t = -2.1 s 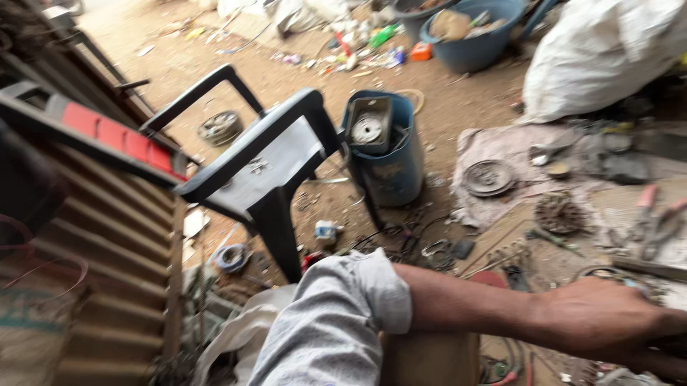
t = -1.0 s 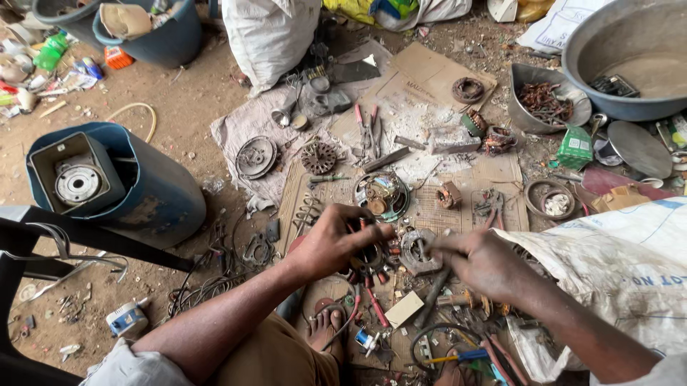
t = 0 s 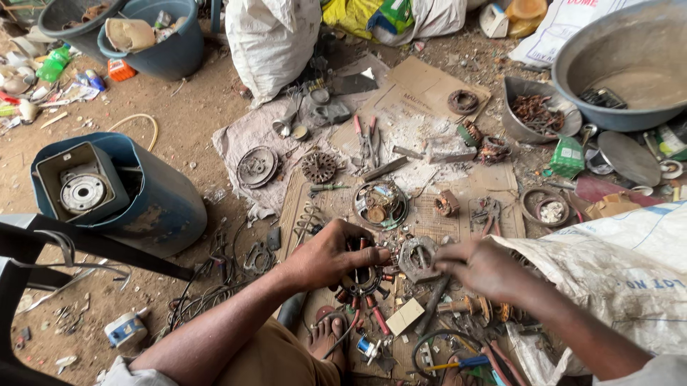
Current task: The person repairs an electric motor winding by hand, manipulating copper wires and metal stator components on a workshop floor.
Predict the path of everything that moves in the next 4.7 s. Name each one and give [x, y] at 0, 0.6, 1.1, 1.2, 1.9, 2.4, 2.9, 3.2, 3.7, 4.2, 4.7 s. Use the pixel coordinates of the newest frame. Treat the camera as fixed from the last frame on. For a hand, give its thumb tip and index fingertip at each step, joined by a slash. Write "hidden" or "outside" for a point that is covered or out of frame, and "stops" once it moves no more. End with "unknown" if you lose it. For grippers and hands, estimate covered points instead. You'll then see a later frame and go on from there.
round motor stator with copper windings: [361, 274] [362, 263] [355, 262] [357, 263] [364, 266] [368, 273] [365, 276] [365, 266] stops
left hand: [388, 258]/[375, 264] [382, 237]/[375, 252] [378, 241]/[372, 247] [380, 244]/[369, 251] [384, 242]/[372, 243] [392, 256]/[377, 259] [389, 256]/[376, 264] [382, 238]/[375, 249] [393, 249]/[378, 254] [387, 242]/[374, 252] [387, 241]/[379, 249]
right hand: [442, 267]/[433, 258] [413, 278]/[408, 272] [436, 289]/[425, 287] [450, 281]/[436, 277] [410, 294]/[406, 265] [419, 272]/[412, 273] [447, 251]/[439, 244] [434, 291]/[427, 273] [414, 266]/[410, 258] [440, 296]/[428, 293] [434, 300]/[429, 309]

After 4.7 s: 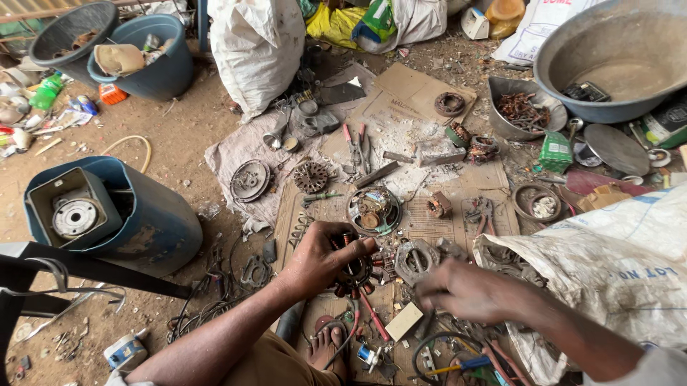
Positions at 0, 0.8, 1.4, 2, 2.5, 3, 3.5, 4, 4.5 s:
left hand: [371, 242]/[365, 251] [378, 255]/[362, 262] [378, 260]/[368, 267] [368, 243]/[361, 255] [363, 239]/[357, 246] [369, 247]/[362, 257] [376, 257]/[363, 265] [375, 259]/[363, 268] [374, 252]/[366, 265]
right hand: [424, 298]/[420, 307] [401, 260]/[399, 258] [422, 248]/[419, 248] [401, 288]/[397, 287] [413, 290]/[399, 289] [406, 292]/[404, 283] [406, 261]/[404, 264] [424, 251]/[423, 253] [398, 280]/[392, 277]

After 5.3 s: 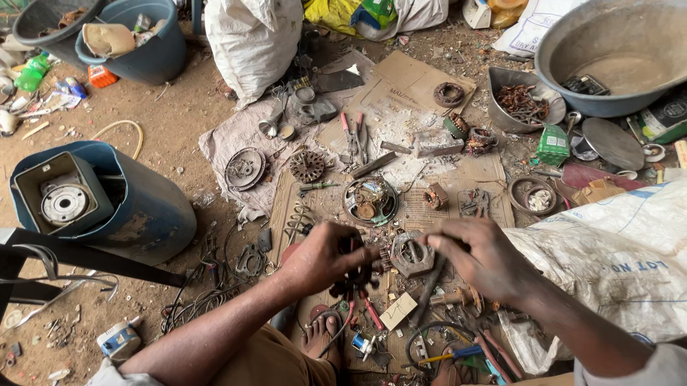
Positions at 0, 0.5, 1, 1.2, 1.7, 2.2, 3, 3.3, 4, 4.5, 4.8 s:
left hand: [375, 251]/[360, 259] [378, 249]/[367, 255] [367, 238]/[359, 249] [376, 248]/[360, 257] [372, 251]/[359, 257] [375, 247]/[362, 254] [369, 245]/[355, 255] [378, 251]/[366, 261] stops
right hand: [438, 245]/[429, 243] [400, 285]/[381, 250] [406, 278]/[396, 275] [422, 243]/[411, 242] [448, 251]/[434, 254] [396, 269]/[389, 263] [425, 265]/[415, 266] [411, 265]/[401, 247] [409, 253]/[399, 249] [429, 242]/[424, 243] [401, 271]/[392, 249]

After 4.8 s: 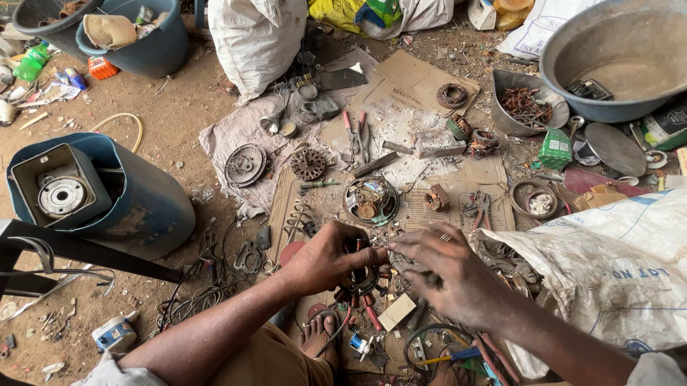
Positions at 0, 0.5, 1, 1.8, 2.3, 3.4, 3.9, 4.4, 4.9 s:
right hand: [406, 274]/[397, 252] [415, 284]/[409, 285] [415, 319]/[410, 322] [403, 278]/[394, 263] [416, 263]/[405, 256] [444, 265]/[434, 265] [401, 286]/[393, 267] [396, 295]/[390, 288] [390, 273]/[389, 258]

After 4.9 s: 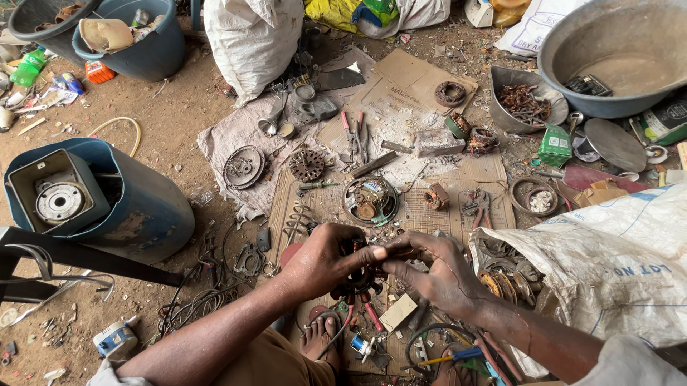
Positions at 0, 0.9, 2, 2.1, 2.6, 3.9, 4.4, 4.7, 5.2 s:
left hand: [383, 256]/[367, 258] [374, 240]/[366, 247] [374, 250]/[364, 265] [369, 238]/[366, 253] [367, 236]/[357, 254] [374, 232]/[369, 247] [375, 237]/[372, 250] [373, 238]/[365, 245] [370, 238]/[363, 242]
right hand: [387, 272]/[386, 257] [408, 263]/[397, 260] [437, 243]/[430, 241] [429, 268]/[419, 267] [450, 240]/[443, 237] [397, 278]/[394, 266] [412, 267]/[404, 262] [426, 274]/[419, 269] [440, 293]/[433, 294]

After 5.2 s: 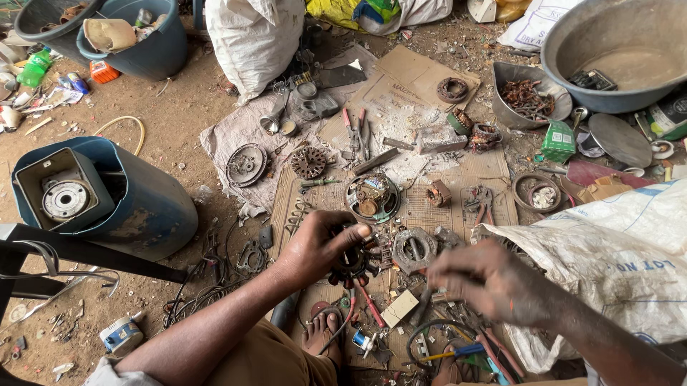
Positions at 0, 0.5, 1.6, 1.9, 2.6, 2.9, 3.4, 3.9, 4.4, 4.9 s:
round motor stator with copper windings: [349, 258] [345, 254] [363, 303] [365, 300] [349, 278] [350, 278] [342, 283] [352, 265] [362, 265] [361, 274]
left hand: [368, 232]/[362, 237] [362, 221]/[359, 238] [394, 285]/[378, 298] [393, 271]/[377, 281] [368, 240]/[360, 262] [377, 247]/[363, 261] [374, 255]/[359, 265] [368, 228]/[356, 243] [383, 254]/[362, 253] [379, 238]/[374, 251]
right hand: [439, 286]/[431, 287] [435, 317]/[428, 321] [437, 256]/[433, 215] [404, 295]/[401, 287] [421, 273]/[416, 269] [436, 288]/[423, 282] [462, 247]/[455, 246] [418, 313]/[403, 246] [405, 263]/[406, 269] [404, 262]/[395, 261]

